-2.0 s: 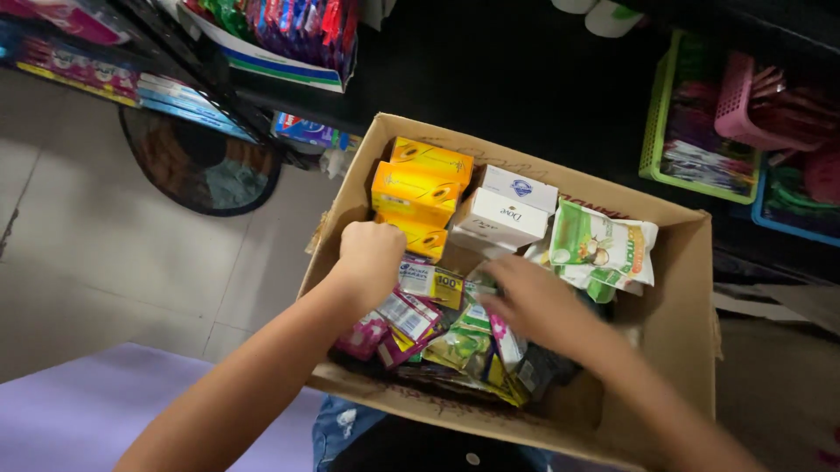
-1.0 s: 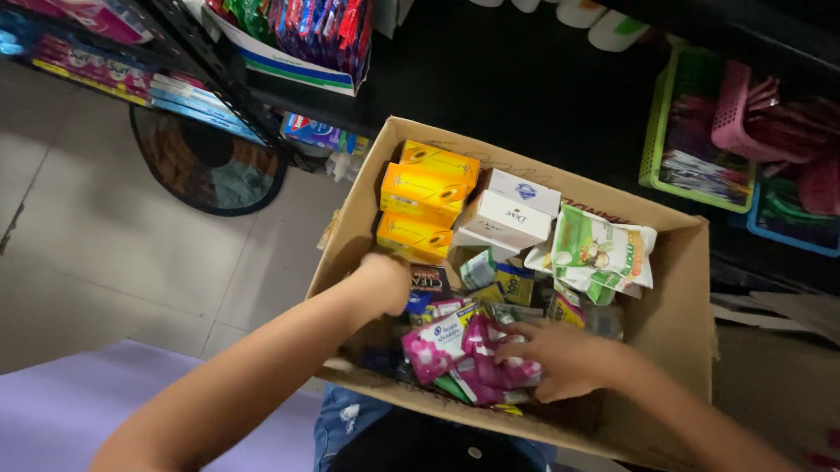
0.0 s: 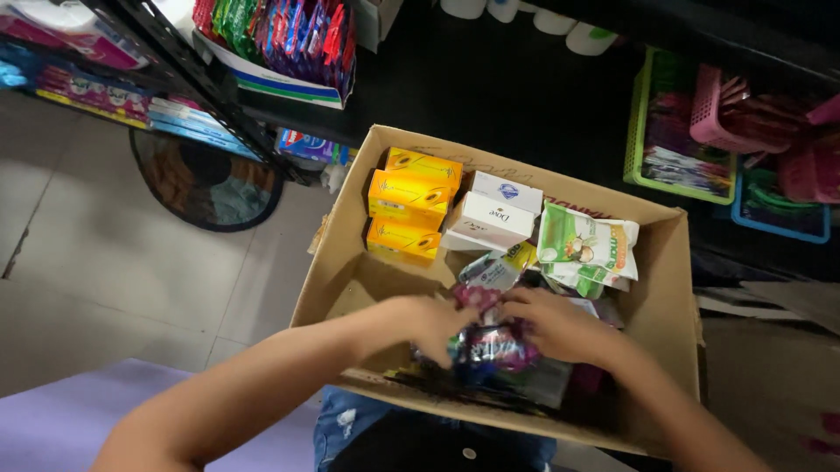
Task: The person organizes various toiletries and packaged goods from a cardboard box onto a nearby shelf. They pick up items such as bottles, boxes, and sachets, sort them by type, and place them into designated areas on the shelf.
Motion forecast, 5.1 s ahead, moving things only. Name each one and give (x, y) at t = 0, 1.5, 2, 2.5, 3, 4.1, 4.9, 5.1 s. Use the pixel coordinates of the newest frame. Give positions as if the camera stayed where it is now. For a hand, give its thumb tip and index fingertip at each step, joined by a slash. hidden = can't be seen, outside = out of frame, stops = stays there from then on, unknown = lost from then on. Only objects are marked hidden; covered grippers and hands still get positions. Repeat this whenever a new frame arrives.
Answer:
bunch of pink Head & Shoulders sachets: (492, 334) (501, 308) (519, 296) (484, 268) (479, 283) (445, 249) (409, 203) (404, 203)
left hand: (448, 364)/(475, 310) (477, 353)/(493, 305) (507, 280)/(474, 266) (479, 266)/(492, 266) (488, 250)/(496, 261) (465, 223)/(488, 227) (430, 178)/(449, 172) (425, 177)/(446, 172)
right hand: (523, 333)/(499, 311) (567, 280)/(552, 273) (614, 254)/(626, 270) (686, 226)/(681, 254) (534, 231)/(533, 245) (484, 298)/(468, 272) (504, 289)/(487, 262) (507, 282)/(486, 253)

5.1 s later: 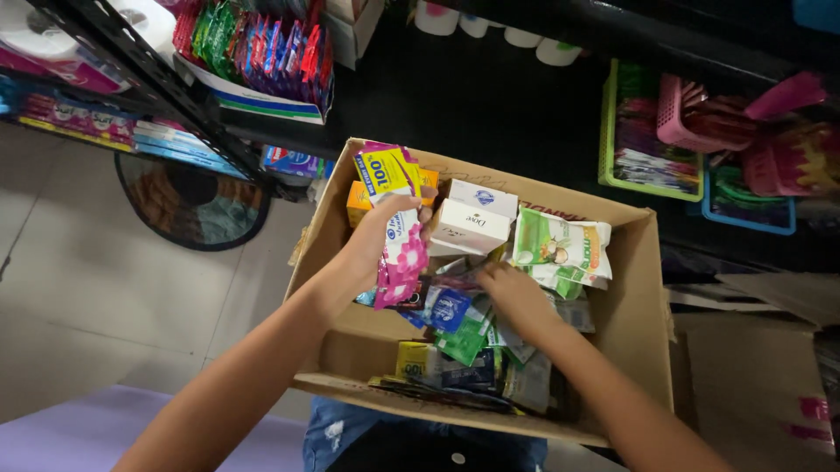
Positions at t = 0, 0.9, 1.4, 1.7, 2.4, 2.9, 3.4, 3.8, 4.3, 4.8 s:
bunch of pink Head & Shoulders sachets: (395, 226) (442, 260) (386, 214) (384, 204) (379, 211) (390, 247) (371, 229) (353, 222) (365, 218) (374, 220)
blue Head & Shoulders Men sachet: (446, 308) (480, 323) (490, 327) (497, 349) (535, 321) (477, 359) (480, 364) (491, 343) (572, 238) (571, 240)
left hand: (415, 201)/(434, 194) (455, 246)/(469, 249) (389, 196)/(414, 179) (388, 191)/(408, 173) (388, 186)/(412, 177) (399, 216)/(425, 219) (373, 197)/(412, 196) (365, 196)/(385, 184) (375, 193)/(399, 187) (386, 200)/(408, 195)
right hand: (500, 295)/(479, 267) (499, 257)/(498, 236) (520, 313)/(512, 303) (484, 316)/(482, 277) (537, 308)/(525, 297) (509, 388)/(504, 377) (490, 377)/(486, 325) (514, 342)/(496, 321) (577, 267)/(577, 244) (548, 312)/(549, 306)

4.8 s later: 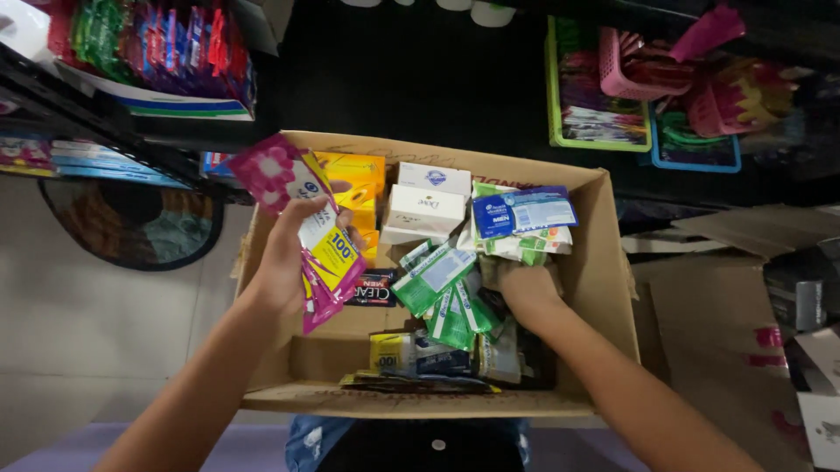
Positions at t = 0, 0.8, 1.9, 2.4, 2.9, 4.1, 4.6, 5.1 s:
bunch of pink Head & Shoulders sachets: (308, 223) (295, 219) (305, 224) (308, 235) (340, 223) (235, 213) (245, 211) (244, 212)
gold Pantene sachet: (523, 281) (529, 285) (434, 189) stops
dark Clear Men sachet: hidden (487, 283) (420, 285) (424, 279) (442, 251) (350, 304) (356, 297) (356, 297)
green Head & Shoulders sachet: (433, 278) (433, 278) (433, 278) (433, 278) (433, 278) hidden (409, 309) (456, 269)
left hand: (316, 200)/(342, 191) (296, 212)/(319, 182) (308, 212)/(332, 182) (310, 206)/(342, 192) (318, 202)/(354, 188) (193, 197)/(241, 171) (203, 196)/(246, 170) (207, 194)/(251, 168)
right hand: (515, 286)/(515, 280) (512, 276)/(504, 261) (458, 271)/(459, 253) (450, 283)/(438, 269) (473, 256)/(455, 234) (377, 296)/(347, 271) (442, 321)/(422, 289) (487, 269)/(475, 245)

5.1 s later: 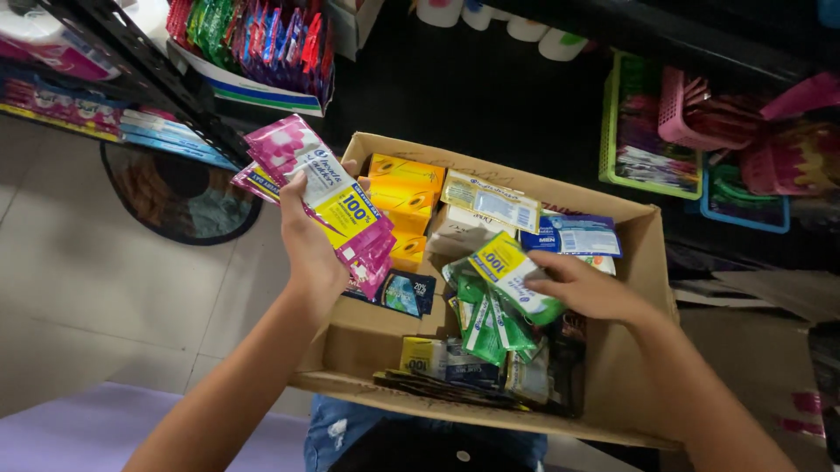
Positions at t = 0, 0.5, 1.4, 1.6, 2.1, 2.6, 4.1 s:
bunch of pink Head & Shoulders sachets: (325, 197) (372, 205) (365, 202) (367, 203) (381, 211) (376, 213) (361, 201)
dark Clear Men sachet: hidden (535, 315) (535, 315) (541, 315) (541, 319) (613, 295) (406, 312)
green Head & Shoulders sachet: (516, 278) (567, 239) (581, 366) stops
left hand: (298, 175)/(338, 158) (356, 180)/(376, 160) (358, 181)/(378, 165) (361, 182)/(381, 165) (378, 189)/(399, 177) (377, 189)/(402, 182) (356, 182)/(376, 165)
right hand: (530, 285)/(519, 261) (584, 241)/(574, 220) (562, 351)/(569, 317) (556, 352)/(557, 289) (564, 334)/(547, 302) (608, 291)/(602, 285) (561, 311)/(559, 294)

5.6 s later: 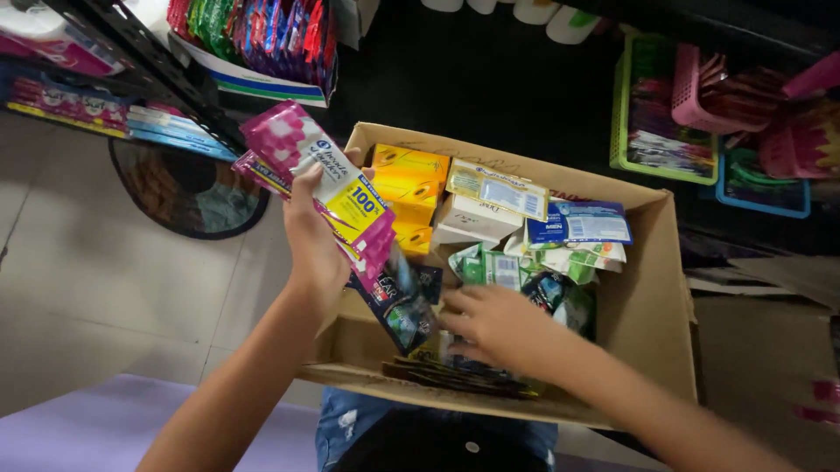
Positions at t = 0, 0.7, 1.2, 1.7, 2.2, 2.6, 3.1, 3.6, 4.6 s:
bunch of pink Head & Shoulders sachets: (328, 186) (336, 188) (340, 188) (345, 186) (335, 185) (333, 186) (344, 187) stops
dark Clear Men sachet: (551, 295) (551, 295) (551, 295) (547, 291) (456, 286) (422, 277) stops
bunch of green Head & Shoulders sachets: (493, 271) (493, 271) (493, 271) (493, 271) (493, 271) (493, 271) (493, 298) (522, 293) (511, 287)
left hand: (320, 169)/(343, 150) (328, 171)/(350, 153) (331, 170)/(356, 152) (338, 168)/(359, 151) (326, 169)/(349, 150) (324, 170)/(352, 153) (337, 170)/(361, 153) stops
right hand: (459, 332)/(450, 317) (430, 348)/(405, 328) (558, 296)/(554, 277) (549, 324)/(525, 286) (467, 307)/(455, 267) (527, 287)/(515, 264) (529, 332)/(482, 280) (534, 296)/(510, 277) (531, 301)/(529, 280)

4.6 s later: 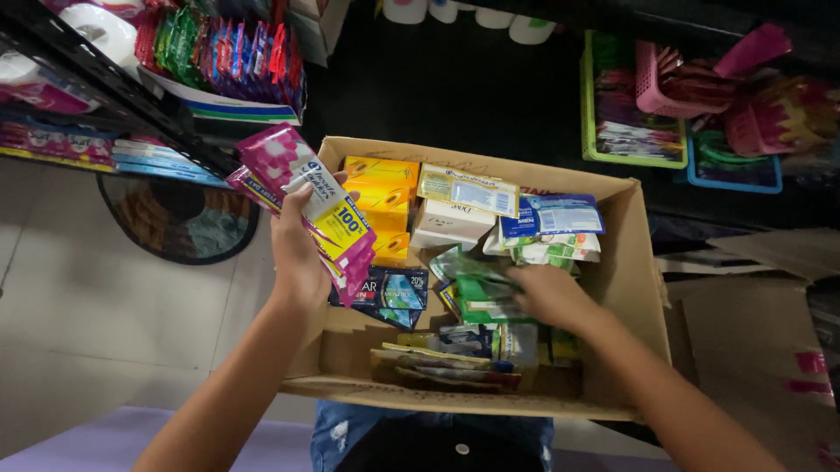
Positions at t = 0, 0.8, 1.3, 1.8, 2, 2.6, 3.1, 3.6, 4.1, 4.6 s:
bunch of pink Head & Shoulders sachets: (312, 207) (336, 207) (334, 207) (331, 229) (392, 262) (345, 215) (351, 219) (350, 218) (344, 217) (324, 212)
bunch of green Head & Shoulders sachets: (488, 288) (518, 299) (571, 254) (533, 268) (512, 261) (387, 184) (390, 190) (392, 192) (386, 189) (365, 181)
gold Pantene sachet: hidden hidden (430, 350) (430, 350) (430, 350) (430, 350) (408, 346) (424, 309) (452, 349) (461, 194)
pink Head & Shoulders sachet: hidden hidden hidden hidden hidden hidden hidden (422, 348) (411, 311) (411, 311)
left hand: (306, 188)/(324, 169) (327, 188)/(344, 170) (334, 192)/(345, 176) (341, 215)/(367, 201) (391, 260)/(416, 242) (359, 221)/(380, 193) (362, 225)/(388, 193) (360, 225)/(383, 192) (354, 222)/(368, 188) (336, 214)/(347, 191)
right hand: (516, 301)/(513, 280) (521, 298)/(509, 273) (577, 254)/(568, 242) (535, 269)/(536, 256) (517, 262)/(523, 264) (464, 362)/(453, 345) (451, 373)/(443, 362) (462, 333)/(455, 316) (458, 351)/(453, 333) (494, 232)/(477, 214)

